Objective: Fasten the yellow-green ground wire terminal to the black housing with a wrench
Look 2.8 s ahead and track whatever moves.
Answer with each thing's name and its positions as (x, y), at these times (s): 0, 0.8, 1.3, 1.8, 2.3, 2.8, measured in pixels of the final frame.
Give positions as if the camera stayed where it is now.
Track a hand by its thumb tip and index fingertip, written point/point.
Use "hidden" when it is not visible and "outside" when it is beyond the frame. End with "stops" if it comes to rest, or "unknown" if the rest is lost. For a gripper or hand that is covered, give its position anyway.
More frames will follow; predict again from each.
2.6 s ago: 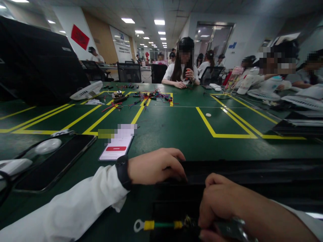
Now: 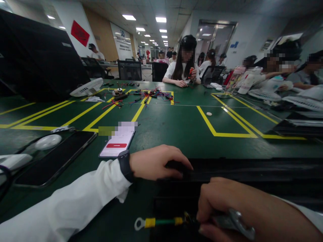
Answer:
silver open-end wrench: (222, 221) (215, 215) (222, 234) (222, 226) (222, 219) (219, 219)
yellow-green ground wire with ring terminals: (164, 222) (164, 222) (164, 222) (165, 224) (166, 226) (171, 223)
left hand: (182, 175)/(195, 172) (182, 176)/(194, 174) (184, 177)/(184, 177) stops
right hand: (215, 227)/(205, 232) (215, 225)/(204, 226) (206, 233)/outside unknown

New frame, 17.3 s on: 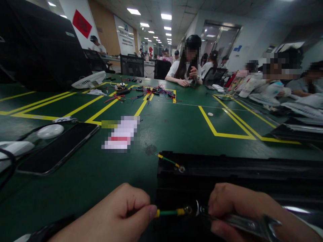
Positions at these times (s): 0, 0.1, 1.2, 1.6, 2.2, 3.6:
silver open-end wrench: (234, 221) (230, 224) (224, 217) (226, 210) (231, 223) (228, 208)
right hand: (212, 225)/(218, 229) (208, 225)/(213, 230) (213, 215)/(207, 225) (213, 210)/(208, 218) (205, 221)/(209, 230) (188, 204)/(197, 206)

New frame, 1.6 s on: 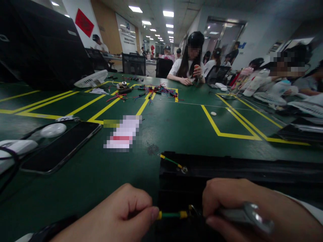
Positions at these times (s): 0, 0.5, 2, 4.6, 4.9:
silver open-end wrench: (233, 215) (237, 228) (235, 214) (235, 224) (232, 222)
left hand: (159, 208)/(144, 235) (159, 208)/outside (156, 207)/(144, 233) (155, 209)/(141, 234) (155, 209)/(140, 233)
right hand: (218, 214)/(213, 223) (209, 225)/(214, 235) (192, 208)/(201, 209) (207, 220)/(213, 230) (213, 222)/(214, 233)

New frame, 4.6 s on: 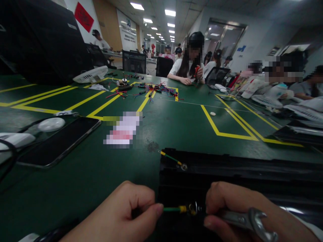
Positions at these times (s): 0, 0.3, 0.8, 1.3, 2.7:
silver open-end wrench: (233, 218) (230, 216) (227, 217) (242, 213) (228, 206)
right hand: (206, 214)/(212, 224) (213, 216)/(213, 226) (207, 214)/(209, 225) (211, 214)/(219, 219) (211, 212)/(211, 215)

